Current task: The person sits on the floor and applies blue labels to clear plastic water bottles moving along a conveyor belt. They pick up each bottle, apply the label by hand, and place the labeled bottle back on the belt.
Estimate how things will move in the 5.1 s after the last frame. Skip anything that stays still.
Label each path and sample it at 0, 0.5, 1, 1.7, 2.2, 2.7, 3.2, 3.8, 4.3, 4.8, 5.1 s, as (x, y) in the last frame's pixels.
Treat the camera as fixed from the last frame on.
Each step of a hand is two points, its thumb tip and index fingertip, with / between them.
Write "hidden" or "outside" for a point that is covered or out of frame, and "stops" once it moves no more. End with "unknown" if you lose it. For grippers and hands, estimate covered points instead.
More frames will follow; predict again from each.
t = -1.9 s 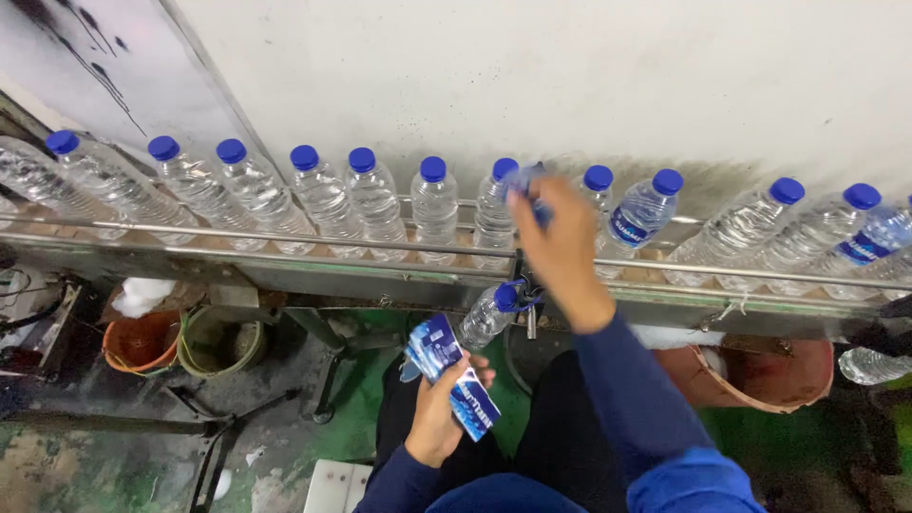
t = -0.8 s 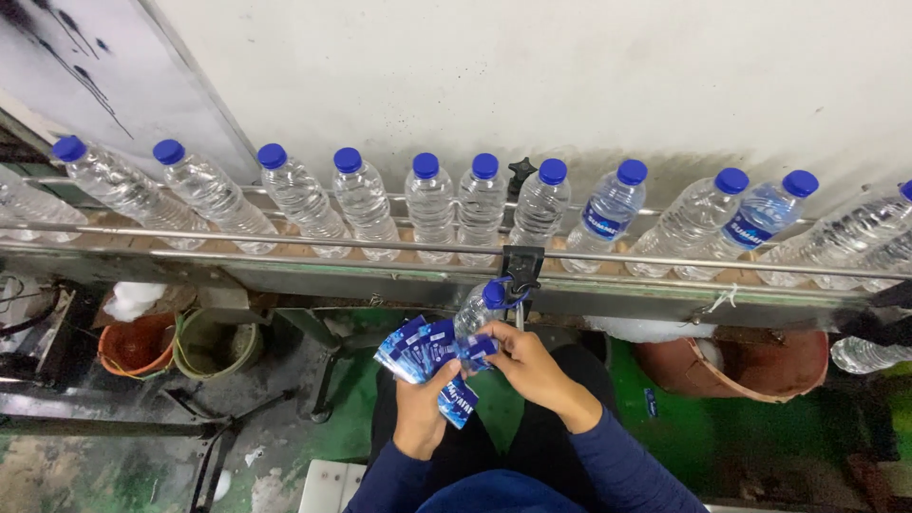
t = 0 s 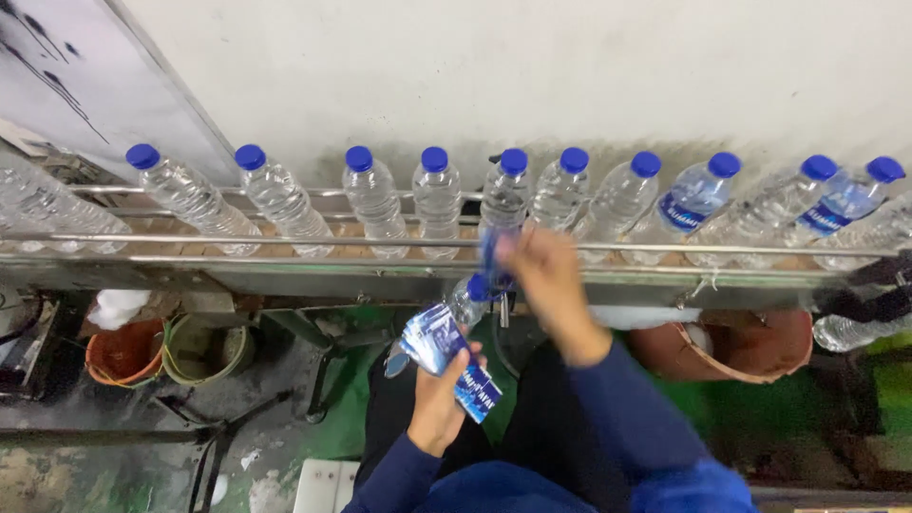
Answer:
stack of blue labels: (447, 359) (454, 376) (436, 364) (459, 374) (443, 365) (455, 377) (456, 365) (437, 363) (452, 369) (412, 365) (448, 377)
blue sleeve label: (496, 256) (558, 193) (798, 213) (798, 213) (798, 213) (798, 213) (798, 213) hidden hidden hidden hidden
blue sleeve label: hidden hidden (470, 342) (574, 175) (662, 213) (662, 213) (662, 213) (662, 213) (662, 213) hidden hidden
blue sleeve label: hidden hidden hidden hidden (468, 335) (527, 153) (544, 209) (746, 210) stops
blue sleeve label: hidden hidden hidden hidden hidden hidden hidden (456, 276) (497, 199) (661, 202) (661, 202)
blue sleeve label: hidden hidden hidden hidden hidden hidden hidden hidden hidden (442, 350) (470, 185)
left hand: (465, 351)/(458, 330) (458, 364)/(471, 355) (470, 361)/(451, 332) (462, 362)/(479, 351) (473, 362)/(450, 333) (461, 355)/(472, 356) (472, 370)/(465, 346) (429, 347)/(451, 334) (469, 368)/(456, 349) (440, 357)/(424, 346) (456, 359)/(463, 353)
right hand: (498, 245)/(512, 270) (536, 192)/(602, 127) (468, 372)/(476, 325) (549, 185)/(597, 114) (480, 345)/(491, 292) (504, 162)/(512, 173) (516, 220)/(599, 155) (460, 267)/(457, 269) (481, 205)/(538, 127) (451, 361)/(451, 342) (454, 196)/(454, 202)

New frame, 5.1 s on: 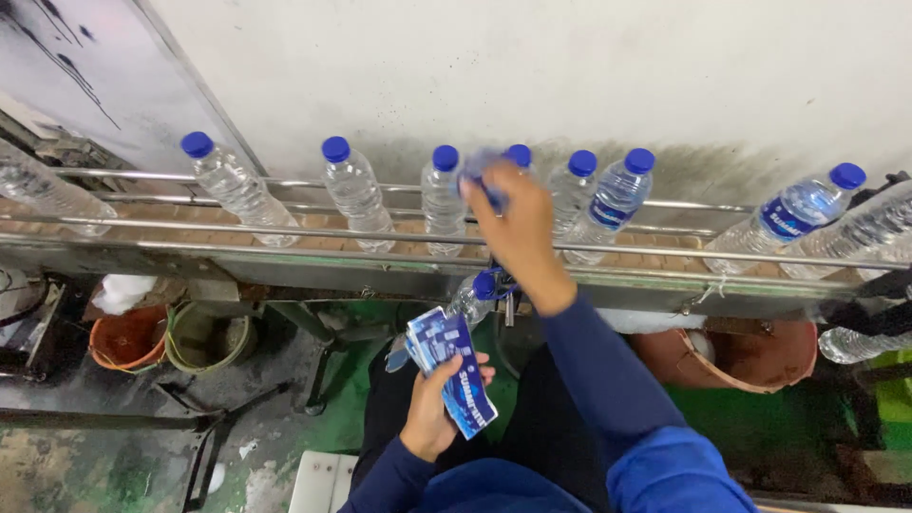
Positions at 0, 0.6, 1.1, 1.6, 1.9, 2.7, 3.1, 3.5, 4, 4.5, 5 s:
stack of blue labels: (450, 370) (426, 373) (361, 369) (370, 447) (355, 422) (289, 512) (296, 503) (311, 466) (329, 421) (350, 365) (408, 381)
blue sleeve label: (483, 178) (498, 200) (498, 187) (498, 187) (498, 187) (498, 187) (498, 187) (498, 187) hidden hidden hidden
blue sleeve label: hidden hidden (389, 355) (434, 212) (442, 152) (551, 202) (613, 200) (613, 200) (695, 203) (744, 217) (744, 217)
left hand: (459, 353)/(466, 347) (440, 371)/(433, 351) (392, 369)/(381, 346) (382, 459)/(391, 452) (364, 430)/(376, 418) outside outside unknown
right hand: (463, 189)/(463, 195) (478, 212)/(557, 132) (384, 384)/(395, 355) (414, 214)/(419, 212) (411, 162)/(431, 120) (508, 207)/(599, 155) (476, 257)/(479, 235) (581, 219)/(615, 214) (659, 209)/(776, 202) (429, 355)/(445, 335) (426, 369)/(422, 371)

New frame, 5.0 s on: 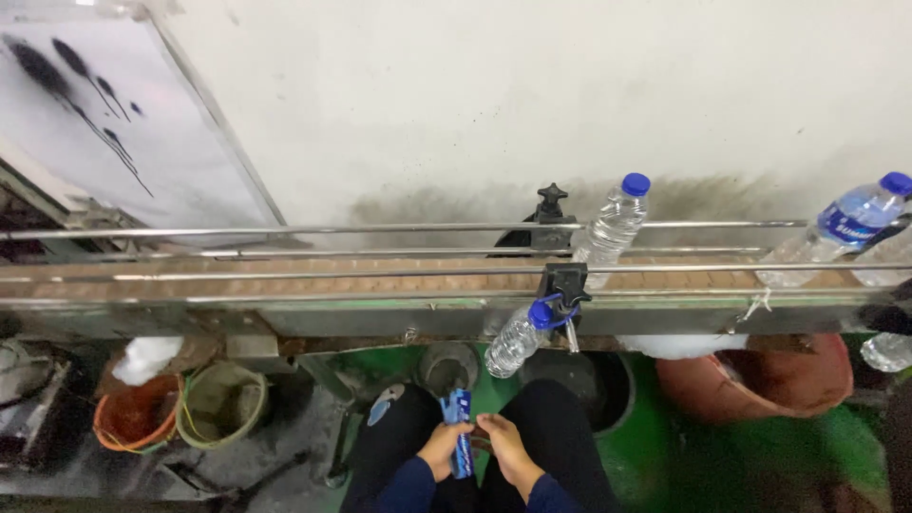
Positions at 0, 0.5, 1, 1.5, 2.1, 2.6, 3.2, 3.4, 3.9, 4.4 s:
stack of blue labels: (459, 430) (459, 444) (460, 433) (454, 423) (457, 422) (464, 444) (460, 435) (451, 423) (449, 417) (441, 413)
left hand: (473, 425)/(474, 423) (474, 439)/(477, 446) (475, 428)/(478, 432) (463, 422)/(476, 419) (470, 439)/(478, 434) (481, 448)/(486, 449) (477, 431)/(477, 435) (464, 416)/(468, 423) (460, 418)/(457, 409) (459, 415)/(450, 408)
right hand: (478, 415)/(473, 418) (475, 400)/(469, 426) (471, 407)/(463, 415) (444, 474)/(465, 389) (446, 460)/(473, 380) (474, 403)/(459, 401) (485, 394)/(478, 385) (472, 402)/(467, 400) (460, 407)/(461, 402) (454, 403)/(451, 403)

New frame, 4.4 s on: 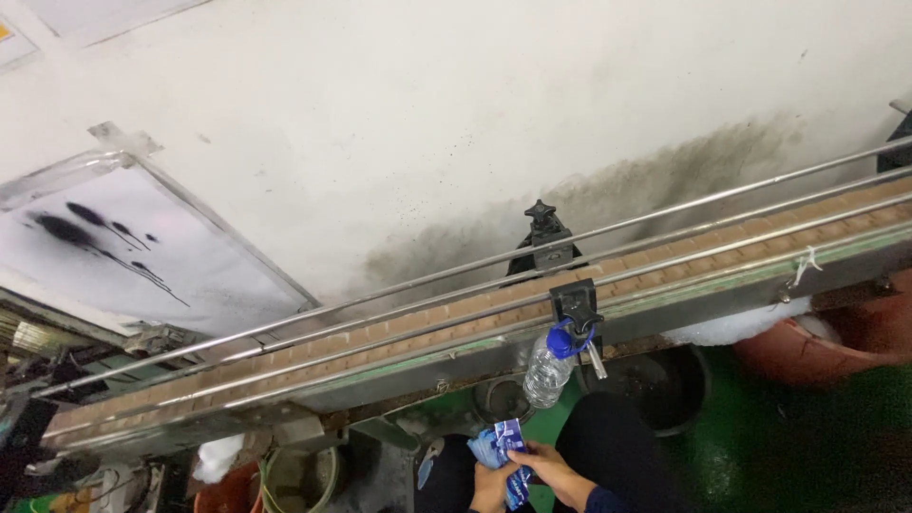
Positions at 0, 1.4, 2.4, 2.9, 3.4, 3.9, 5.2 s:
stack of blue labels: (500, 459) (510, 475) (514, 465) (507, 466) (504, 463) (503, 471) (509, 483)
blue sleeve label: (509, 435) (546, 450) (542, 450) (535, 449) (530, 449) (535, 458) (544, 468)
left hand: (521, 456)/(511, 449) (526, 467)/(524, 461) (529, 458)/(528, 454) (525, 454)/(523, 459) (512, 456)/(518, 457) (518, 465)/(513, 464) (531, 476)/(530, 475)
right hand: (508, 449)/(507, 448) (544, 431)/(540, 436) (532, 434)/(537, 434) (531, 435)/(529, 436) (529, 433)/(525, 434) (530, 443)/(526, 439) (533, 454)/(533, 452)

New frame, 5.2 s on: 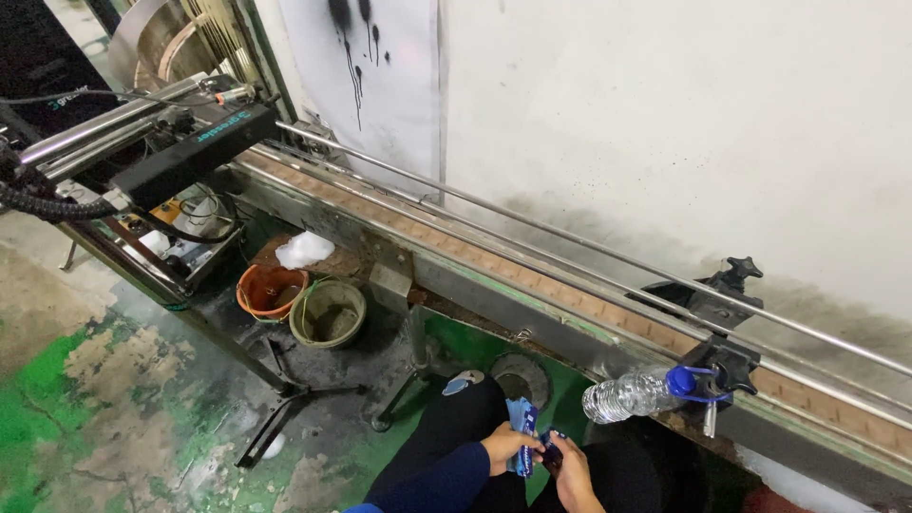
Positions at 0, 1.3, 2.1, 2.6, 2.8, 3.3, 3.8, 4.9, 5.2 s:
blue sleeve label: (551, 447) (649, 448) (548, 434) (554, 428) (553, 426) (556, 438) (554, 449) (545, 463) (553, 444)
left hand: (544, 442)/(543, 442) (536, 426)/(529, 422) (540, 458)/(535, 455) (533, 443)/(532, 437) (536, 459)/(536, 448) (536, 427)/(531, 433) (540, 450)/(538, 441) (532, 455)/(535, 442) (529, 443)/(531, 430)
right hand: (551, 431)/(549, 430) (639, 439)/(652, 448) (541, 435)/(537, 432) (504, 478)/(539, 413) (510, 479)/(539, 418) (548, 437)/(553, 433) (555, 441)/(560, 453) unknown

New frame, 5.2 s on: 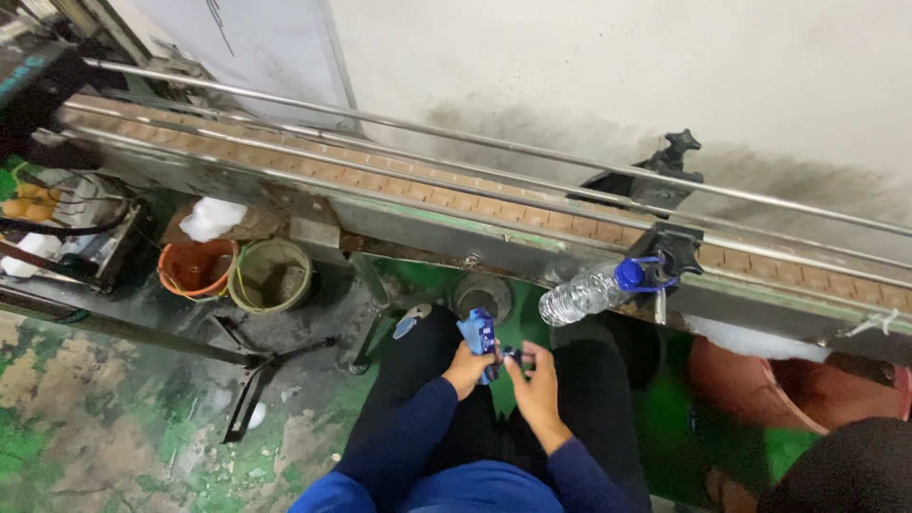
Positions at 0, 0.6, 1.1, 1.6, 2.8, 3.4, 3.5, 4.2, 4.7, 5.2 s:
blue sleeve label: (519, 358) (517, 340) (502, 340) (515, 342) (532, 337) (520, 344) (517, 346) stops
right hand: (508, 360)/(518, 349) (509, 359)/(535, 337) (504, 354)/(515, 353) (508, 357)/(520, 347) (527, 342)/(525, 342) (512, 354)/(510, 347) stops

